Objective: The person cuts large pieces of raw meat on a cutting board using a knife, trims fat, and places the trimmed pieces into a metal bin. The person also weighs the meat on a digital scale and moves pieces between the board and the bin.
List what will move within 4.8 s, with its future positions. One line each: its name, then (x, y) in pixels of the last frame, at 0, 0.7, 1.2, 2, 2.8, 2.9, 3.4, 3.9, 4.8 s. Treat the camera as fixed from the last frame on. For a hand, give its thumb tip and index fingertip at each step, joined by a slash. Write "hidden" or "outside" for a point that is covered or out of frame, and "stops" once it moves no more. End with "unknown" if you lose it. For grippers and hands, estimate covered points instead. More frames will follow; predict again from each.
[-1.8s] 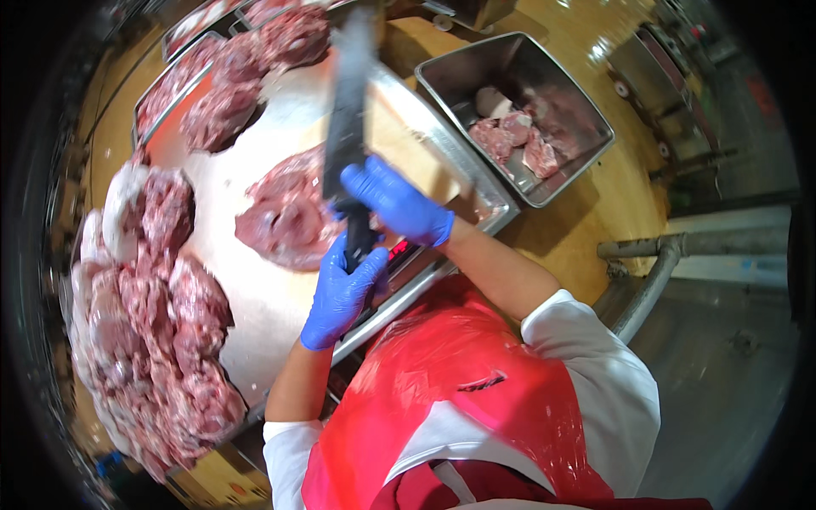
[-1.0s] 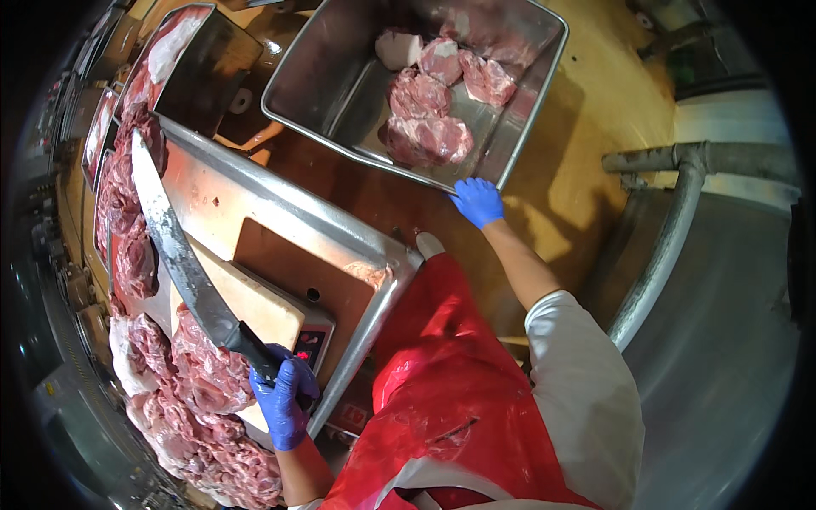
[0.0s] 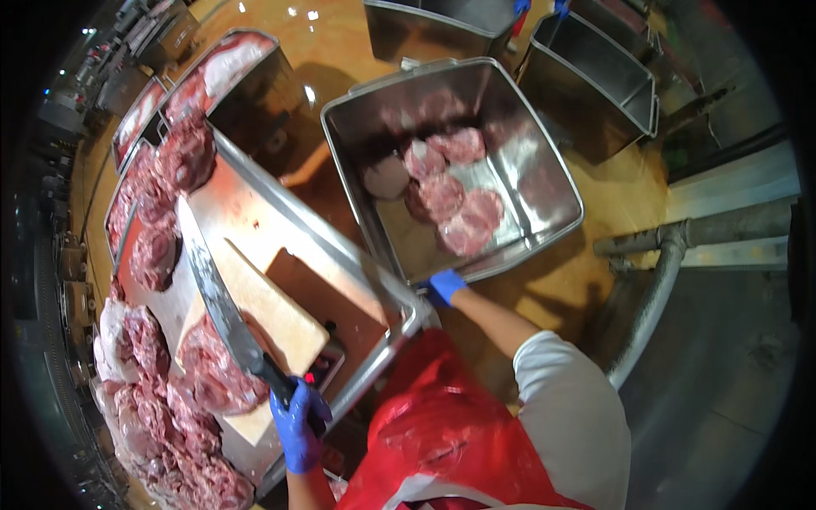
large black-handled butcher knife: (224, 312) (234, 285) (205, 328) (242, 336) (207, 268) (214, 279) (259, 356) (270, 370) (264, 374)
steel meat bin with handle: (453, 172) (463, 205) (427, 232) stops
large cut of raw meat: (223, 366) (223, 366) (223, 366) (220, 360) (215, 365) (214, 361) (200, 399) (200, 399) (209, 361)
left hand: (303, 386)/(302, 385) (302, 350)/(301, 346) (290, 402)/(267, 375) (188, 290)/(195, 265) (238, 385)/(221, 379) (213, 359)/(206, 359) (232, 433)/(226, 424) (255, 456)/(243, 442) (264, 392)/(246, 389)
right hand: (425, 297)/(421, 289) (511, 321)/(506, 322) (245, 377)/(242, 366) (253, 354)/(258, 354) (205, 274)/(201, 263) (220, 290)/(215, 277) (303, 377)/(305, 371) (310, 384)/(276, 360) (324, 384)/(269, 375)

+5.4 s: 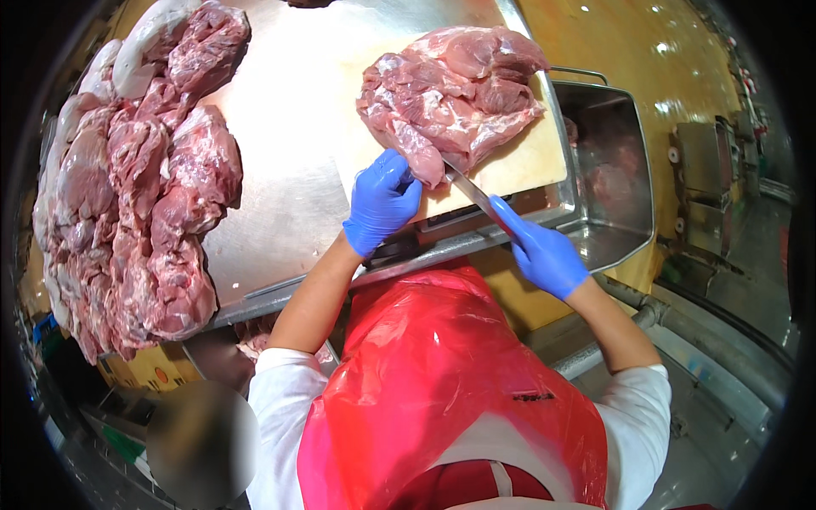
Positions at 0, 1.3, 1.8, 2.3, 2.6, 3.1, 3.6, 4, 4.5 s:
large black-handled butcher knife: (479, 198) (527, 217) (581, 131) (565, 61) (516, 29) (426, 147) (499, 126) (359, 235) (537, 29)
large cut of raw meat: (449, 99) (439, 104) (452, 97) (452, 97) (442, 97) (467, 96) stops
strip of meat trimming: hidden (345, 130) (193, 382) (266, 366) hidden hidden hidden hidden hidden
small fat trimming: hidden hidden hidden hidden hidden hidden (418, 198) (256, 229) (256, 357)
left hand: (408, 177)/(400, 185) (338, 143)/(340, 138) (178, 411)/(176, 408) (271, 376)/(266, 373) (367, 103)/(346, 87) (330, 208)/(332, 200) (426, 184)/(418, 182) (256, 239)/(225, 228) (257, 345)/(242, 352)
right hand: (520, 243)/(497, 200) (592, 277)/(555, 233) (581, 169)/(586, 136) (559, 71)/(551, 63) (512, 34)/(505, 37) (480, 175)/(460, 138) (551, 182)/(540, 133) (434, 253)/(387, 212) (548, 69)/(536, 48)

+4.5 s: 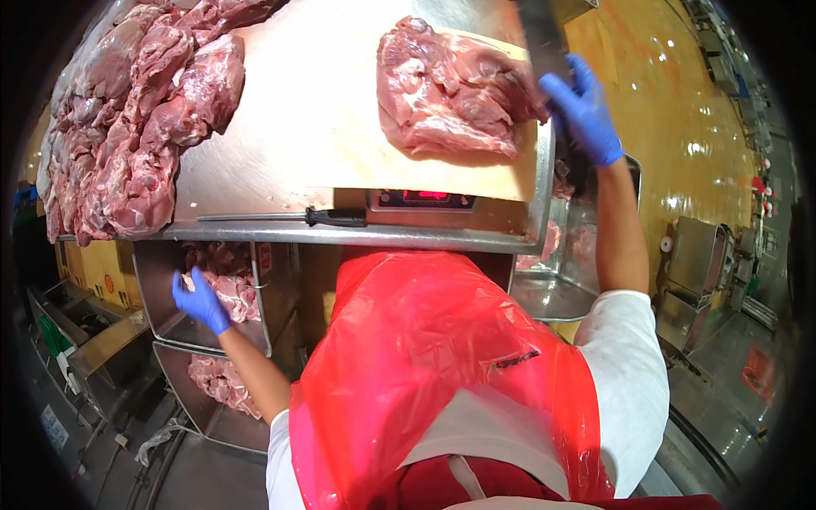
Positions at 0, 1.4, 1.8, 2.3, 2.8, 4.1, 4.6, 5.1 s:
large black-handled butcher knife: (546, 45) (432, 150) (456, 130) (392, 122) (550, 142) (545, 79) (398, 106) (478, 217)
large cut of raw meat: (456, 92) (456, 92) (456, 92) (456, 92) (456, 92) (440, 101) (453, 97) (453, 97)
thin meat trimming: hidden (401, 138) (396, 139) (397, 144) (285, 88) hidden hidden hidden
left hand: (191, 269)/(176, 271) (398, 151)/(391, 149) (399, 152)/(394, 140) (391, 153)/(388, 151) (281, 98)/(282, 106) (358, 159)/(349, 113) (368, 119)/(368, 120) (364, 121)/(358, 117)
right hand: (544, 82)/(542, 65) (491, 212)/(463, 163) (502, 212)/(488, 153) (454, 184)/(419, 133) (541, 193)/(567, 149) (535, 86)/(536, 82) (407, 161)/(428, 105) (484, 289)/(503, 240)

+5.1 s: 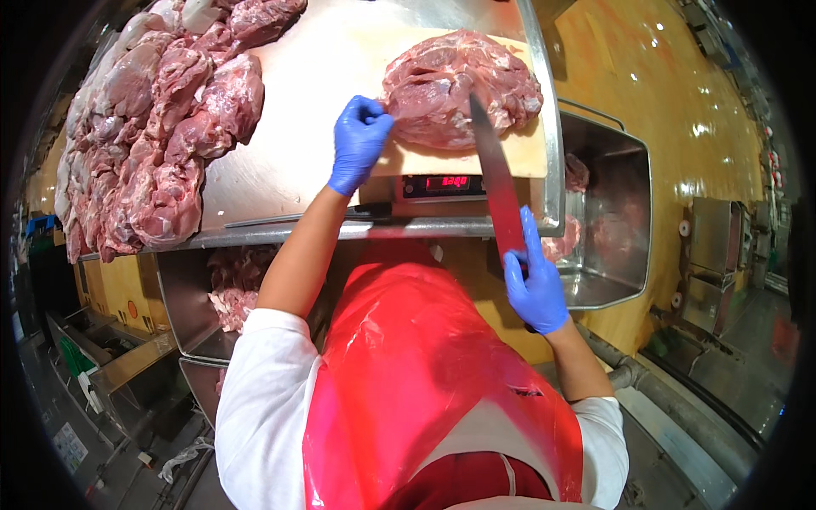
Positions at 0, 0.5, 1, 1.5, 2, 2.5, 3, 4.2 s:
large black-handled butcher knife: (500, 191) (426, 104) (414, 149) (496, 187) (541, 118) (615, 247) (550, 97) (439, 91)
large cut of raw meat: (462, 89) (462, 89) (462, 89) (462, 89) (484, 99) (605, 195) stops
small meat trimming: hidden hidden (389, 123) (203, 228) hidden hidden hidden hidden
left hand: (387, 117)/(381, 114) (392, 112)/(388, 109) (388, 123)/(376, 122) (211, 233)/(208, 240) (466, 61)/(475, 60) (606, 161)/(603, 148) (374, 183)/(376, 168) (246, 101)/(242, 98)
right hand: (513, 260)/(525, 210) (434, 158)/(447, 103) (437, 217)/(431, 158) (518, 245)/(522, 216) (536, 125)/(529, 119) (617, 232)/(615, 232) (546, 122)/(536, 122) (424, 104)/(429, 108)

